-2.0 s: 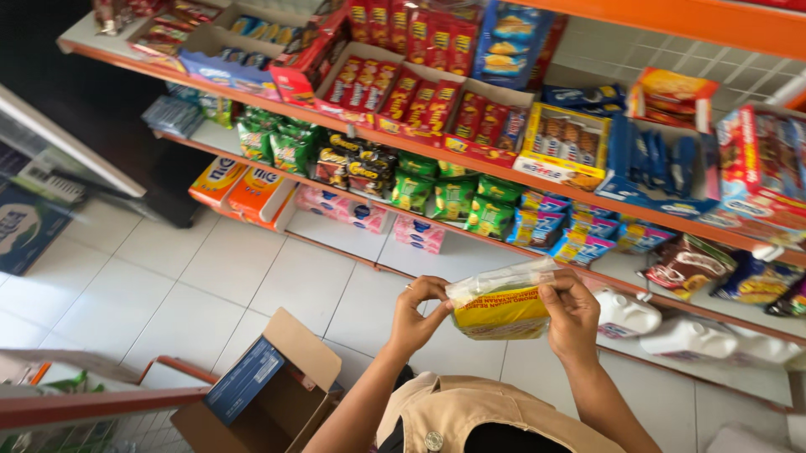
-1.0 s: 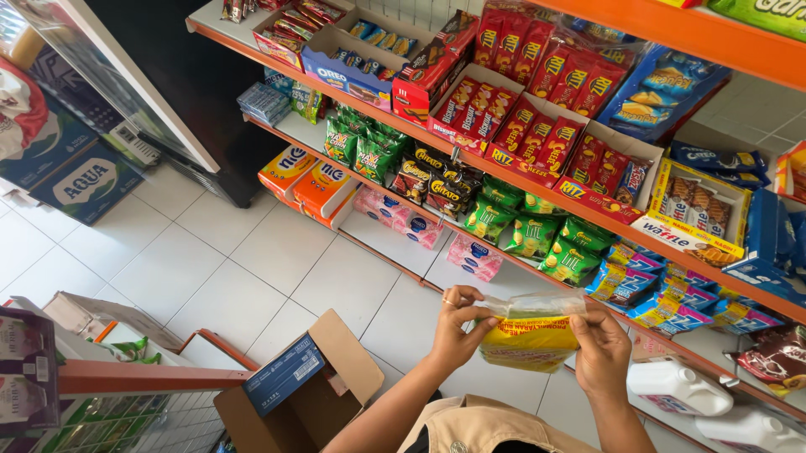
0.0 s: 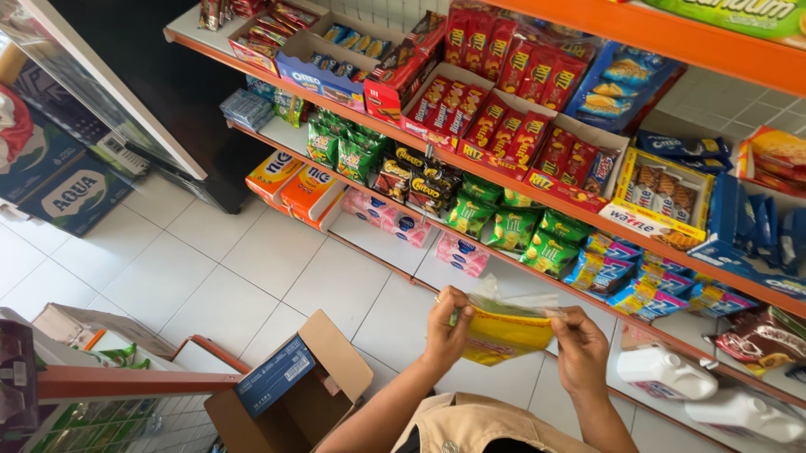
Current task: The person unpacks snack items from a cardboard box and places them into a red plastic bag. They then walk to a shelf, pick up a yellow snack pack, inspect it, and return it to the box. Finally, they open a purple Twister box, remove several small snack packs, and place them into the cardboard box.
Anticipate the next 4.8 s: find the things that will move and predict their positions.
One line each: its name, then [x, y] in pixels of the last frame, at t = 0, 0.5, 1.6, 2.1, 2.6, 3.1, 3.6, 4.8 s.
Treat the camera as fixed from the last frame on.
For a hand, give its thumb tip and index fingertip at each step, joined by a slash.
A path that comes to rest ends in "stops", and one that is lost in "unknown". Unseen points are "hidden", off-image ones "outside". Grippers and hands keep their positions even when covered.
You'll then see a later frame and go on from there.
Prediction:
yellow and green promo snack pack in clear plastic: [508, 331] [521, 335] [604, 374] [658, 379] [656, 389] [643, 394] [645, 413] [650, 427]
left hand: [473, 305]/[466, 310] [498, 304]/[494, 311] [583, 319]/[581, 326] [640, 350]/[641, 304] [636, 399]/[634, 332] [631, 406]/[629, 352] [633, 419]/[634, 368] [641, 405]/[632, 364]
right hand: [556, 322]/[555, 322] [576, 346]/[581, 335] [602, 394]/[626, 369] [676, 402]/[696, 379] [674, 417]/[694, 397] [683, 441]/[700, 386] outside/[691, 397] [669, 452]/[703, 406]

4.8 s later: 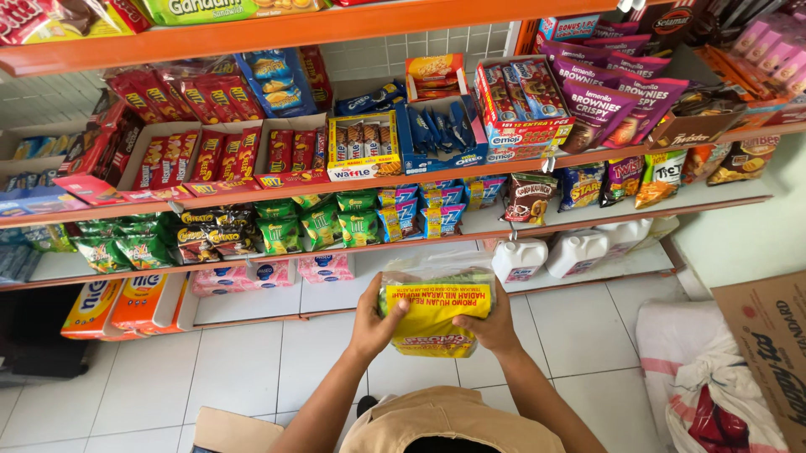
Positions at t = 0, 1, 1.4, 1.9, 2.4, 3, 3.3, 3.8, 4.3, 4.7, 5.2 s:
yellow and green promo snack pack in clear plastic: [436, 311] [429, 315] [402, 293] [365, 247] [354, 236] [347, 236] [357, 242] [358, 275] [353, 298] [335, 336] [357, 322]
left hand: [409, 301]/[402, 275] [380, 298]/[392, 295] [352, 276]/[356, 285] [307, 223]/[317, 213] [296, 205]/[304, 201] [296, 213]/[303, 203] [314, 233]/[321, 230] [327, 281]/[329, 282] [299, 284]/[336, 264] [357, 296]/[364, 276] [376, 283]/[377, 283]
right hand: [456, 320]/[469, 271] [445, 322]/[448, 275] [423, 301]/[426, 252] [389, 255]/[400, 195] [380, 225]/[386, 180] [386, 211]/[391, 185] [386, 209]/[386, 199] [381, 232]/[379, 231] [371, 260]/[366, 255] [361, 288]/[356, 283] [370, 283]/[367, 277]

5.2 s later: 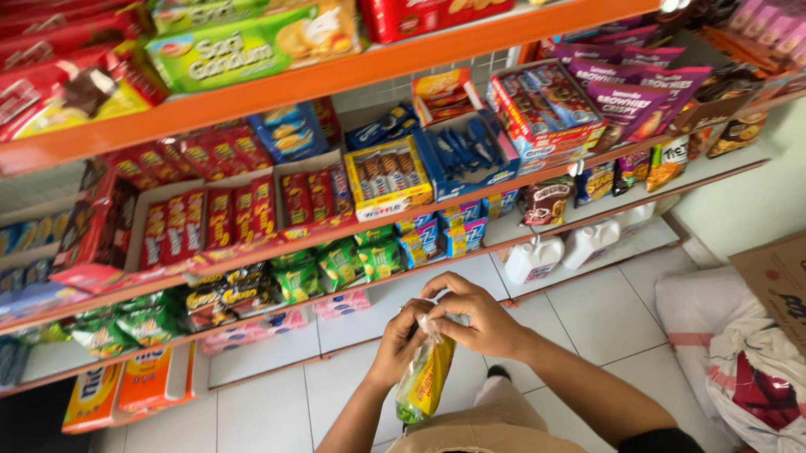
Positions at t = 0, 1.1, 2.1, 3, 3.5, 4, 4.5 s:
yellow and green promo snack pack in clear plastic: [426, 372] [451, 270] [456, 264] [453, 270] [461, 272] [456, 276] [452, 290]
left hand: [433, 325]/[434, 324] [439, 251]/[442, 246] [445, 247]/[449, 246] [440, 251]/[439, 257] [449, 244]/[448, 249] [447, 246]/[449, 244] [440, 263]/[445, 266]
right hand: [434, 329]/[428, 322] [569, 7]/outside outside outside outside [588, 2]/outside [584, 1]/outside

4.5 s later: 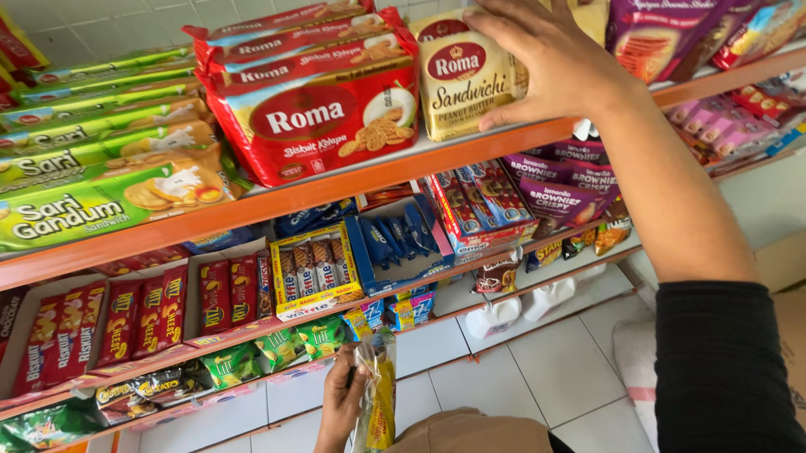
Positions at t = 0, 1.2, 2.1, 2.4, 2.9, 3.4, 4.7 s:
yellow and green promo snack pack in clear plastic: [377, 399] [372, 446] outside outside outside outside outside
left hand: [366, 366]/[371, 369] [363, 411]/[367, 413] [432, 431]/[435, 432] [470, 446]/[475, 447] outside outside/[468, 448] outside
right hand: [486, 130]/[472, 18] [523, 182]/[567, 143] outside/[446, 429] outside/[485, 444] outside/[489, 452] outside outside

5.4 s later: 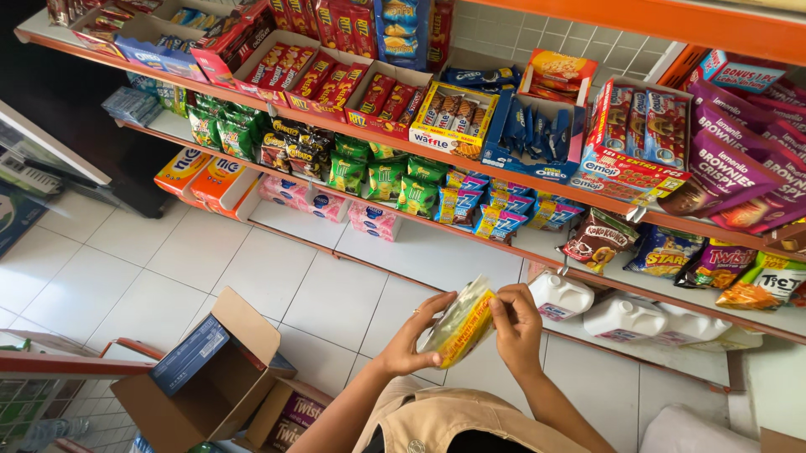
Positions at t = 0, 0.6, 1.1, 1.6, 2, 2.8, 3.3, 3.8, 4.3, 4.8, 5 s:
yellow and green promo snack pack in clear plastic: [461, 326] [455, 303] [460, 305] [464, 304] [466, 308] [473, 295] [453, 288] [407, 274] [368, 268] [364, 265] [348, 272]
left hand: [443, 363]/[450, 296] [440, 326]/[412, 289] [458, 328]/[422, 285] [454, 316]/[426, 281] [458, 317]/[431, 281] [451, 297]/[430, 260] [426, 292]/[405, 249] [383, 313]/[372, 273] [342, 288]/[336, 268] [330, 290]/[313, 265] [328, 300]/[303, 281]
right hand: [493, 300]/[492, 306] [497, 285]/[496, 293] [502, 288]/[502, 296] [516, 286]/[516, 293] [522, 288]/[521, 295] [485, 307]/[493, 281] [470, 295]/[477, 271] [426, 285]/[430, 259] [386, 274]/[388, 254] [387, 271]/[394, 250] [370, 277]/[364, 245]

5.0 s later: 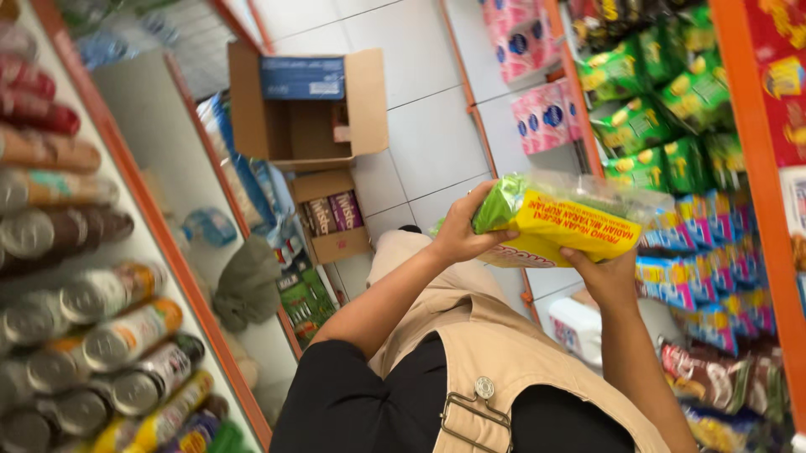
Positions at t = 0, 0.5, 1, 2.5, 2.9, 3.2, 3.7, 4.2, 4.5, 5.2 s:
yellow and green promo snack pack in clear plastic: [554, 224] [498, 210] [407, 191] [305, 129] [311, 125] [313, 125] [309, 128] [316, 122] stops
left hand: [515, 234]/[510, 187] [493, 232]/[469, 190] [412, 216]/[359, 192] [411, 207]/[406, 207] [410, 207]/[406, 208] [404, 204]/[399, 204] [402, 194]/[398, 194] [384, 246]/[380, 243] [378, 261]/[373, 258] [383, 240]/[373, 241]
right hand: [562, 247]/[590, 209] [536, 219]/[514, 187] [413, 167]/[404, 166] [291, 121]/[297, 122] [302, 106]/[301, 105] [313, 120]/[316, 107] [316, 129]/[310, 117] [384, 203]/[375, 188] [403, 242]/[398, 233] [411, 245]/[408, 234]

